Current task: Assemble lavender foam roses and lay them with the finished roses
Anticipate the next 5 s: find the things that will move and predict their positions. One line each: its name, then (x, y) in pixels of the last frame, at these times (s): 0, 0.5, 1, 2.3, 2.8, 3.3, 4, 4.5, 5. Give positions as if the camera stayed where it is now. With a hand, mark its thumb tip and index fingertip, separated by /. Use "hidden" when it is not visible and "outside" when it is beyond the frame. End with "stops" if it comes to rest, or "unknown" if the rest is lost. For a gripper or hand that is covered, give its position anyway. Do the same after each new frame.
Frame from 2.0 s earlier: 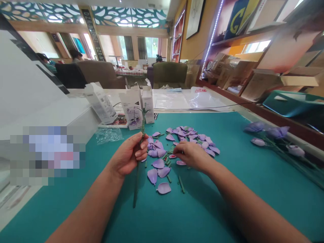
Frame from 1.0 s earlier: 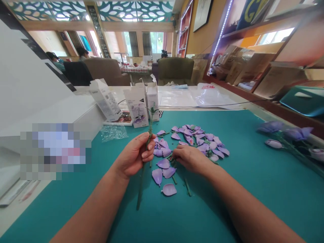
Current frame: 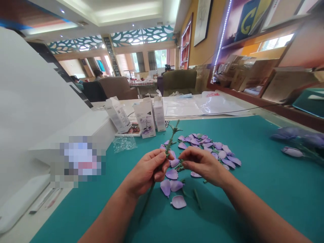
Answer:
long green flower stem: (160, 166) (166, 168) (169, 168) (171, 166) (169, 166) (171, 166) (171, 166) (172, 166) (169, 162)
left hand: (170, 153)/(172, 160) (178, 159)/(176, 167) (179, 161)/(176, 169) (179, 156)/(174, 169) (178, 156)/(175, 169) (180, 158)/(177, 171) (181, 158)/(175, 172) (181, 158)/(177, 170) (178, 158)/(174, 169)
right hand: (181, 165)/(180, 161) (181, 162)/(180, 159) (182, 158)/(182, 160) (179, 160)/(181, 164) (181, 160)/(182, 159) (182, 163)/(182, 162) (180, 163)/(182, 163) (180, 163)/(180, 161) (184, 156)/(184, 155)

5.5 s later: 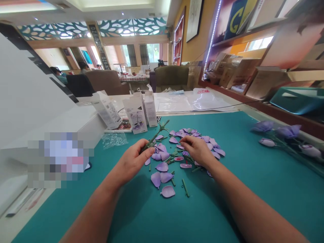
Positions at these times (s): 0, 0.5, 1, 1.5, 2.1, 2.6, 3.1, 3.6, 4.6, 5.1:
long green flower stem: (144, 148) (142, 148) (138, 143) (138, 142) (141, 142) (143, 144) (143, 145) (146, 147) (152, 152) (153, 152)
round green flower base: hidden hidden hidden hidden hidden hidden hidden (182, 135) (168, 151) (167, 151)
left hand: (156, 148)/(150, 154) (153, 146)/(146, 153) (147, 141)/(143, 149) (147, 141)/(144, 145) (150, 142)/(148, 145) (150, 144)/(148, 145) (152, 144)/(149, 151) (154, 148)/(150, 155) (159, 153)/(154, 162) (159, 153)/(154, 162)
right hand: (182, 143)/(180, 145) (192, 142)/(187, 143) (215, 129)/(211, 129) (211, 129)/(206, 128) (200, 134)/(199, 135) (201, 136)/(199, 135) (200, 138)/(198, 137) (182, 138)/(181, 134) (167, 155)/(166, 146) (168, 155)/(165, 150)

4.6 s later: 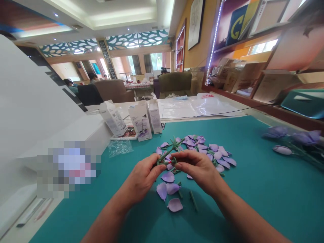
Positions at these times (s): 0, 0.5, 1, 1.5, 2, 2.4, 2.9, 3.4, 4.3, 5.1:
long green flower stem: (158, 162) (158, 163) (158, 163) (160, 164) (159, 164) (160, 165) (154, 162) (154, 159) (147, 162) (147, 161)
round green flower base: (174, 161) (173, 162) (173, 162) (171, 165) (170, 164) (171, 163) (165, 158) (163, 158) (160, 147) (159, 145)
left hand: (165, 164)/(160, 173) (165, 163)/(160, 173) (164, 165)/(160, 173) (167, 167)/(162, 175) (167, 165)/(163, 173) (168, 166)/(162, 175) (165, 162)/(159, 169) (158, 162)/(163, 153) (151, 152)/(157, 146) (152, 147)/(156, 145)
right hand: (174, 166)/(172, 157) (174, 166)/(171, 160) (173, 168)/(171, 162) (172, 168)/(170, 166) (171, 168)/(169, 160) (170, 170)/(169, 163) (175, 159)/(173, 154) (188, 146)/(183, 146) (201, 138)/(197, 138) (179, 163)/(178, 164)

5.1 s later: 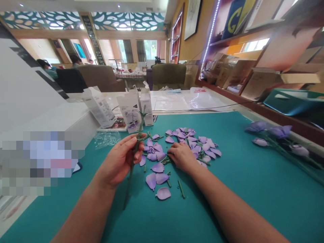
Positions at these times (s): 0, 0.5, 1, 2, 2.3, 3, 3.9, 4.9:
long green flower stem: (135, 153) (136, 150) (132, 150) (130, 146) (132, 147) (134, 148) (128, 142) (130, 158)
round green flower base: (148, 136) (149, 135) (146, 136) hidden hidden hidden hidden (119, 131)
green leaf piece: hidden (177, 137) (171, 125) (146, 140) (145, 141) (145, 144) (137, 134) (125, 122)
left hand: (140, 138)/(145, 136) (144, 138)/(146, 136) (142, 139)/(143, 136) (138, 143)/(143, 137) (139, 145)/(146, 139) (138, 148)/(141, 150) (128, 141)/(133, 137) (129, 138)/(136, 131)
right hand: (169, 154)/(168, 155) (176, 140)/(176, 142) (174, 127)/(172, 123) (152, 141)/(151, 143) (151, 141)/(151, 144) (149, 148)/(150, 145) (156, 139)/(155, 137) (128, 178)/(135, 183)

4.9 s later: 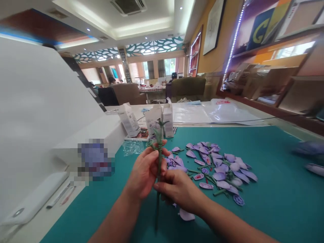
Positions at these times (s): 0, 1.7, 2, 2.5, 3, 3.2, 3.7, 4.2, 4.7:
long green flower stem: (159, 169) (158, 165) (158, 165) (158, 165) (156, 166) (156, 166) (157, 159) (160, 161) (160, 161)
round green flower base: (152, 143) (150, 144) (150, 144) (151, 144) (151, 145) (153, 145) (157, 148) (158, 151) (158, 152)
green leaf piece: (157, 135) (158, 134) (158, 134) (159, 134) (161, 137) (163, 139) (166, 141) (169, 143) (169, 144)
green leaf piece: hidden hidden hidden hidden (216, 144) (206, 142) (185, 158) (178, 155) (177, 156)
left hand: (161, 150)/(165, 144) (164, 151)/(167, 148) (164, 151)/(167, 148) (165, 151)/(168, 149) (165, 152)/(166, 149) (166, 153)/(167, 152) (166, 156)/(168, 156) (170, 160)/(168, 160) (171, 159)/(166, 163)

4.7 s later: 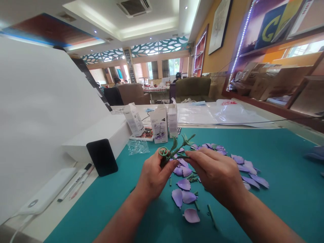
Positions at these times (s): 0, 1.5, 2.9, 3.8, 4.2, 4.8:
long green flower stem: (165, 161) (174, 164) (174, 161) (182, 170) (177, 161) (174, 159)
round green flower base: (164, 152) (177, 158) (172, 151) (184, 159) (175, 153) (173, 150)
green leaf piece: (174, 144) (184, 147) (180, 144) (193, 157) (181, 146) (179, 144)
green leaf piece: (182, 156) (192, 155) (188, 154) (198, 164) (194, 157) (189, 153)
left hand: (176, 159)/(171, 163) (181, 163)/(180, 166) (181, 159)/(177, 160) (191, 171)/(189, 178) (183, 162)/(180, 163) (179, 159)/(179, 163)
right hand: (188, 157)/(186, 160) (182, 155)/(186, 159) (196, 152)/(190, 152) (198, 157)/(196, 162) (202, 153)/(195, 157) (205, 149)/(199, 153)

